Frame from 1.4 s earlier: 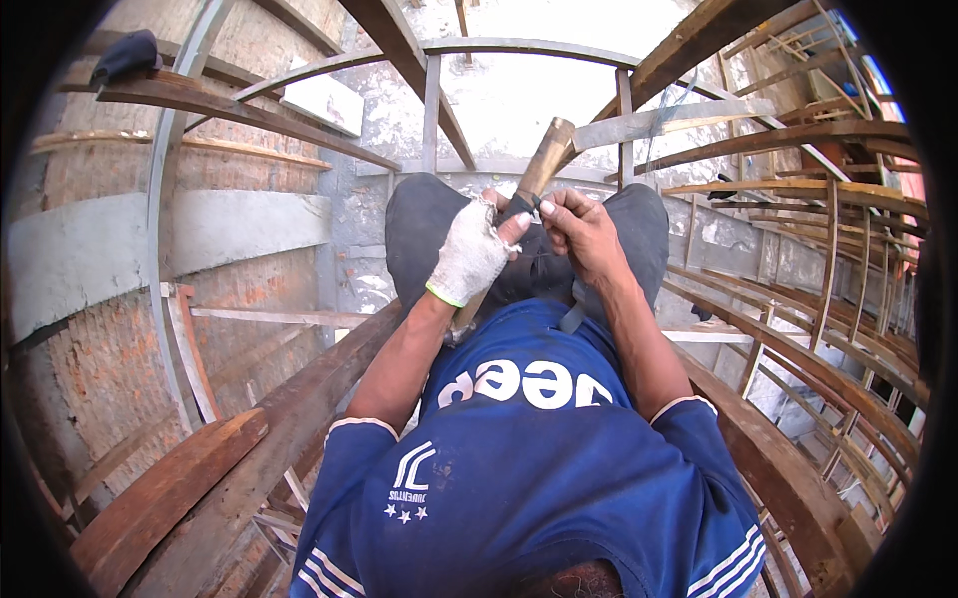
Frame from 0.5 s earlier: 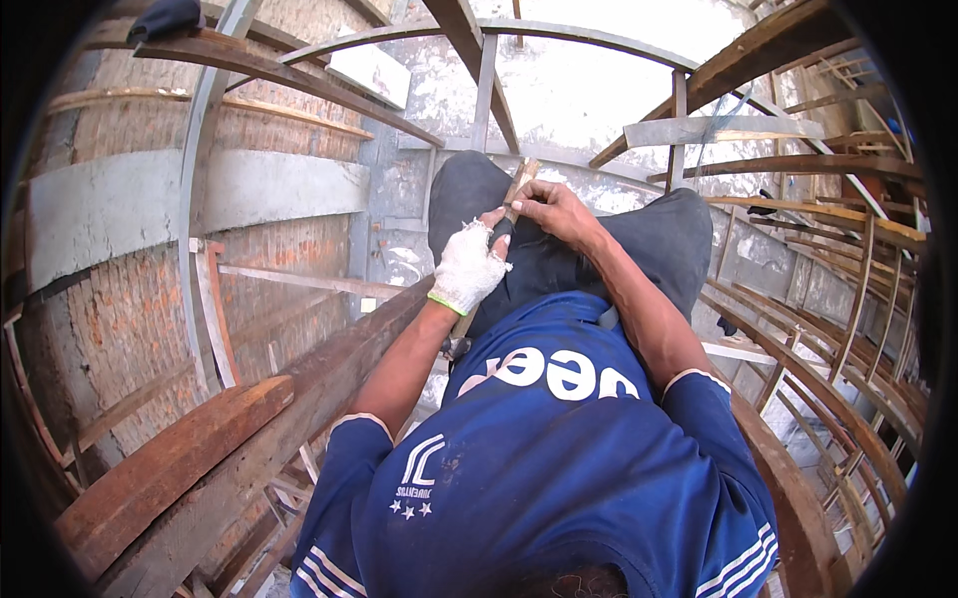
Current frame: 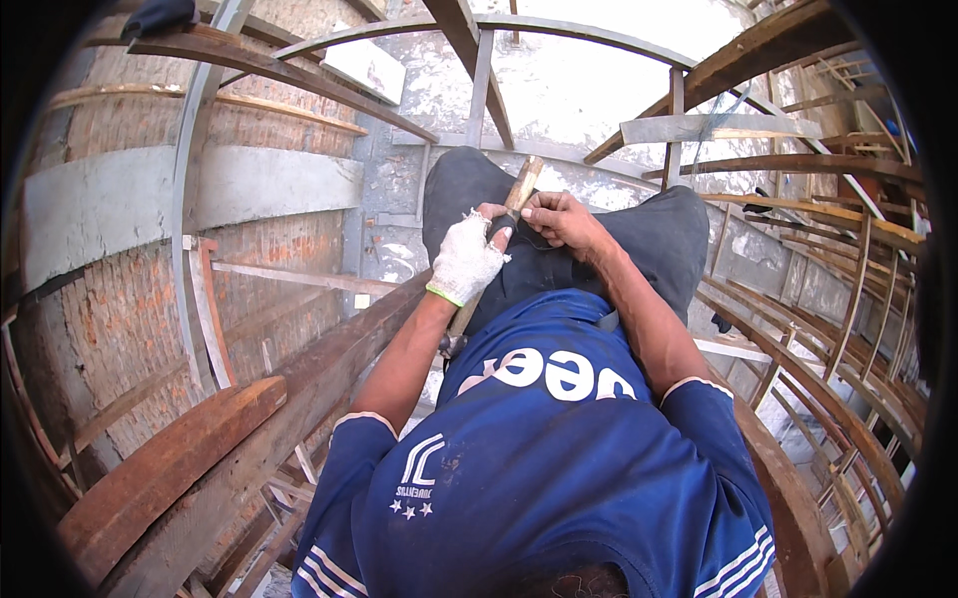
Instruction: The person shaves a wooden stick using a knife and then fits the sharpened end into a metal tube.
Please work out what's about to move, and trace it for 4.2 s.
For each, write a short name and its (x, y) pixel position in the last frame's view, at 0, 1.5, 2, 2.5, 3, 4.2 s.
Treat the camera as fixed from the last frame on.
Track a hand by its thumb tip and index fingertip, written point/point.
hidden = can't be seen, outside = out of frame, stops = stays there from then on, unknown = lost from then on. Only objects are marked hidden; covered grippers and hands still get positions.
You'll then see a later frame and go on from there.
wooden-handled hammer: (494, 245) (480, 238) (482, 235) (481, 234) (487, 233) (476, 234)
black rubber strip: (504, 226) (482, 211) (483, 208) (482, 210) (486, 207) (476, 200)
left hand: (506, 231)/(501, 209) (467, 200)/(467, 198) (470, 198)/(472, 189) (469, 201)/(467, 197) (470, 202)/(471, 196) (459, 203)/(452, 197)
right hand: (523, 213)/(529, 221) (479, 196)/(493, 190) (479, 187)/(495, 183) (479, 191)/(494, 188) (482, 189)/(498, 185) (476, 192)/(504, 175)

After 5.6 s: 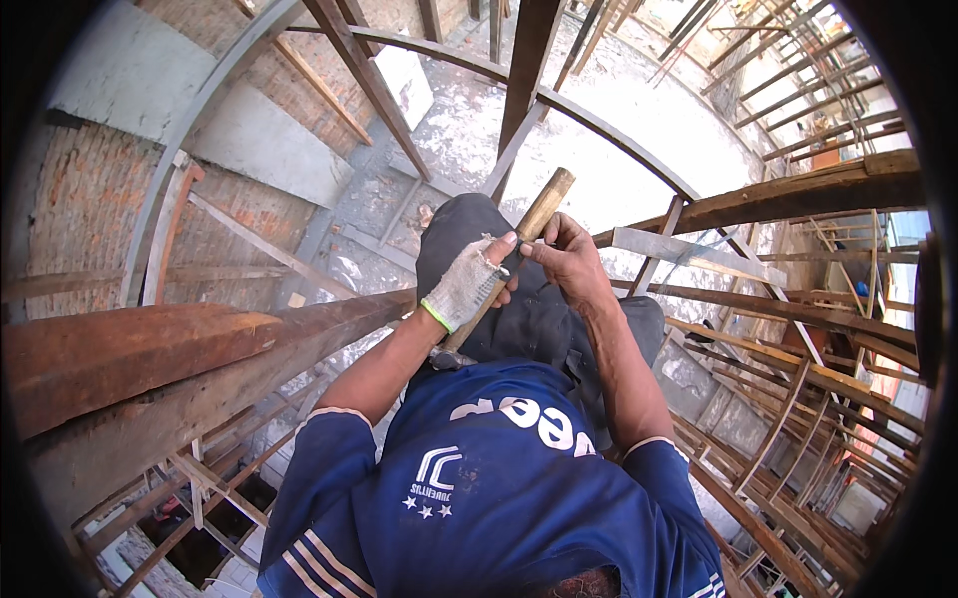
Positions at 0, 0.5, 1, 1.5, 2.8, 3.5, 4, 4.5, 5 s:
wooden-handled hammer: (501, 266) (487, 260) (491, 261) (561, 330) (542, 274) (519, 266) (513, 263) (506, 268) (497, 268)
black rubber strip: (515, 253) (525, 249) (538, 251) (576, 258) (555, 270) (564, 262) (546, 258) (518, 254) (508, 242)
left hand: (509, 231)/(515, 264) (498, 231)/(502, 261) (497, 234)/(502, 266) (589, 325)/(571, 326) (561, 278)/(554, 244) (541, 250)/(532, 269) (527, 241)/(524, 259) (511, 239)/(523, 274) (512, 258)/(517, 265)
right hand: (525, 249)/(550, 241) (556, 262)/(553, 265) (584, 261)/(584, 263) (563, 172)/(567, 168) (562, 259)/(555, 280) (583, 272)/(587, 297) (559, 281)/(568, 303) (542, 242)/(566, 250) (526, 239)/(513, 232)

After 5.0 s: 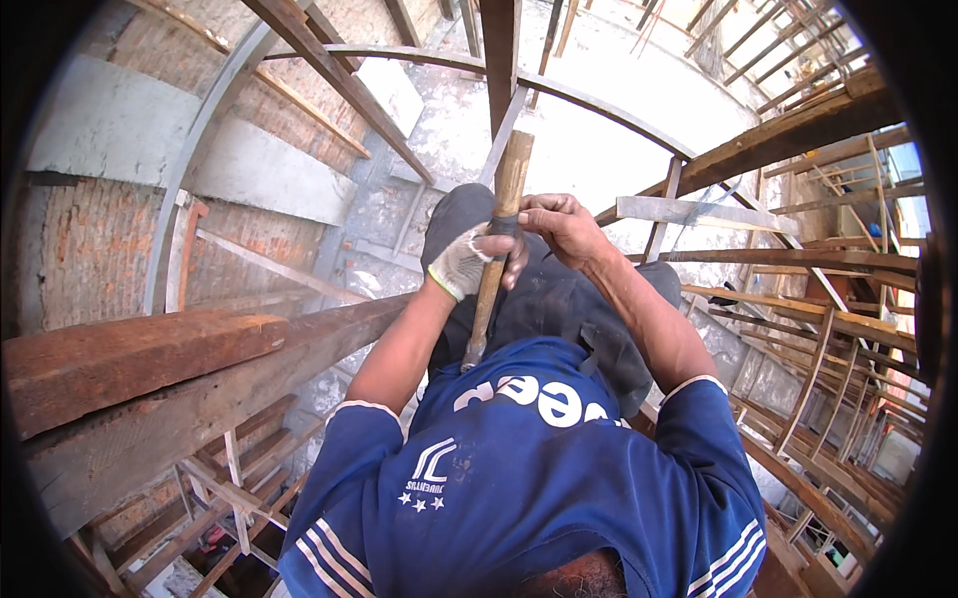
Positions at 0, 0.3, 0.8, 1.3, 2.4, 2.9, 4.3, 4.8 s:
black rubber strip: (504, 224) (500, 218) (511, 222) (528, 228) (506, 236) (522, 237) (504, 236) (507, 234)
left hand: (509, 238)/(516, 246) (510, 243)/(483, 219) (518, 234)/(497, 210) (523, 237)/(493, 207) (520, 256)/(499, 235) (520, 249)/(499, 224) (514, 252)/(493, 229) (513, 244)/(494, 219)
right hand: (521, 218)/(508, 214) (510, 214)/(499, 214) (522, 231)/(536, 257) (554, 245)/(573, 275) (521, 230)/(522, 239) (538, 250)/(540, 268) (513, 236)/(513, 246) (524, 248)/(515, 253)

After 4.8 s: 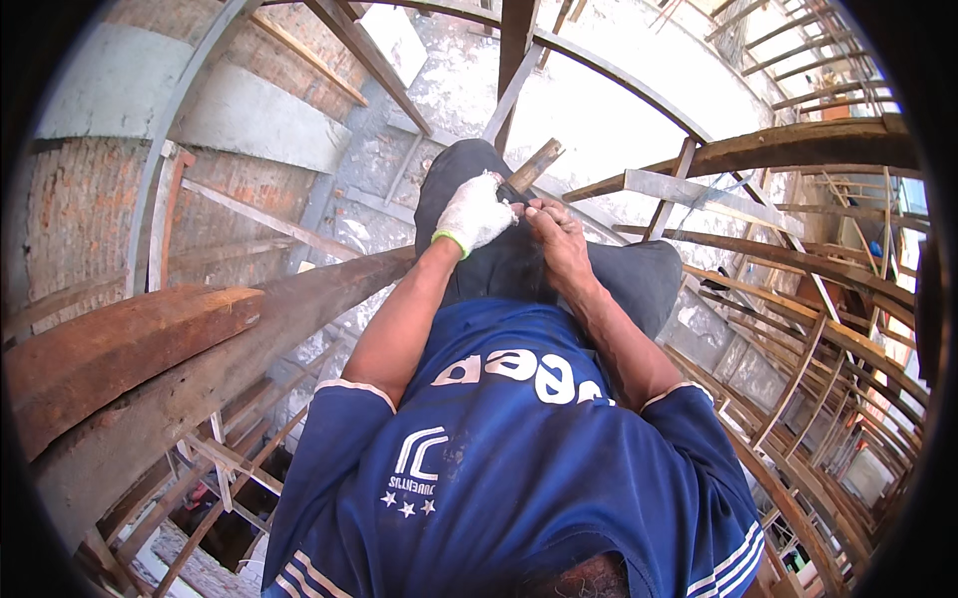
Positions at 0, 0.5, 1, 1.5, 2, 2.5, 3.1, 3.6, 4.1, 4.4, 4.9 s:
wooden-handled hammer: (488, 205) (497, 234) (492, 208) (493, 208) (497, 205) (500, 219) (499, 213) (497, 212) (497, 206) (502, 207) (506, 318)
black rubber strip: (512, 194) (515, 213) (512, 195) (520, 193) (517, 199) (517, 200) (525, 202) (530, 196) (534, 196) (529, 196) (520, 322)
left hand: (517, 205)/(499, 178) (530, 228)/(533, 222) (524, 210)/(499, 186) (523, 208)/(500, 184) (523, 218)/(507, 188) (523, 204)/(521, 204) (529, 208)/(513, 190) (531, 202)/(513, 198) (528, 189)/(510, 195) (530, 191)/(515, 200) (537, 351)/(529, 318)
right hand: (529, 212)/(519, 215) (535, 210)/(522, 210) (528, 198)/(518, 210) (538, 223)/(534, 236) (532, 208)/(531, 222) (530, 199)/(525, 206) (546, 214)/(544, 227) (543, 221)/(550, 229) (550, 214)/(558, 233) (546, 211)/(552, 220) (568, 338)/(565, 336)

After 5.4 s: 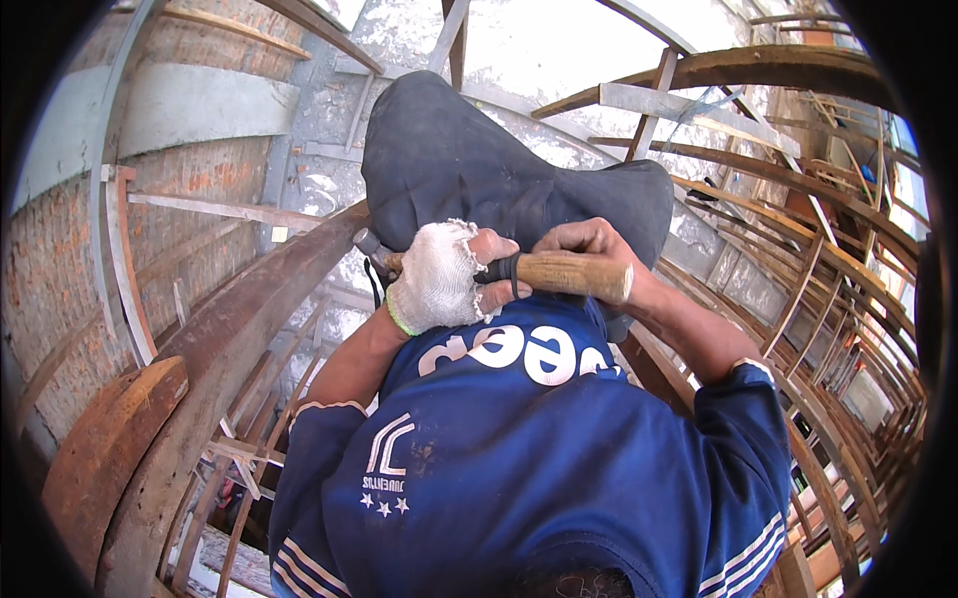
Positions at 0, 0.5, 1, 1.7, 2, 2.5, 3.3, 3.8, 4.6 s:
wooden-handled hammer: (479, 271) (486, 272) (491, 245) (497, 224) (475, 186) (492, 228) (457, 187) (473, 208) (465, 264)
black rubber strip: (506, 271) (520, 275) (539, 237) (525, 215) (524, 178) (541, 195) (519, 194) (504, 201) (496, 254)
left hand: (525, 296)/(507, 251) (535, 303)/(517, 257) (548, 256)/(535, 220) (550, 226)/(535, 204) (523, 174)/(501, 160) (547, 203)/(517, 211) (486, 148)/(474, 173) (511, 161)/(491, 178) (511, 259)/(494, 255)
right hand: (540, 263)/(532, 267) (542, 246)/(546, 250) (560, 224)/(546, 210) (557, 222)/(556, 226) (560, 217)/(568, 233) (570, 164)/(586, 186) (560, 249)/(580, 269) (511, 255)/(539, 274) (540, 210)/(554, 208)

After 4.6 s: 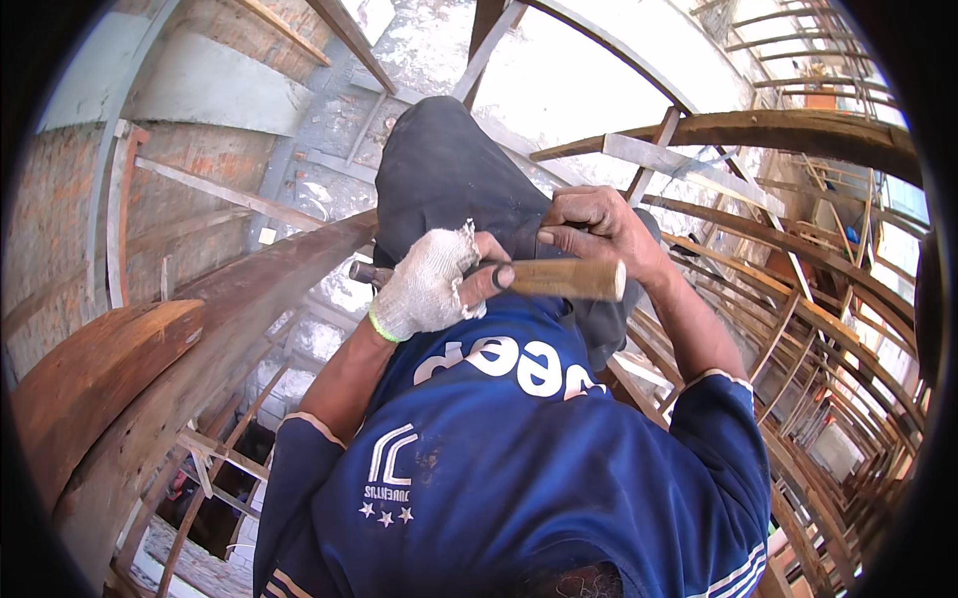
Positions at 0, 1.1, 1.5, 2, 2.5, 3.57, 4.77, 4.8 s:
wooden-handled hammer: (472, 278) (487, 334) (482, 331) (491, 299) (502, 265) (480, 222) (522, 199) (522, 192)
black rubber strip: (500, 274) (521, 350) (518, 352) (535, 304) (526, 263) (507, 210) hidden hidden
left hand: (517, 277)/(497, 275) (527, 368)/(523, 339) (521, 368)/(514, 342) (529, 310)/(517, 302) (544, 262)/(531, 259) (524, 204)/(522, 201) (520, 200)/(517, 198) (518, 194)/(514, 194)
right hand: (545, 239)/(557, 238) (553, 349)/(547, 341) (547, 350)/(539, 345) (549, 305)/(534, 299) (554, 273)/(536, 243) (523, 163)/(528, 165) (530, 191)/(538, 196) (527, 187)/(536, 193)

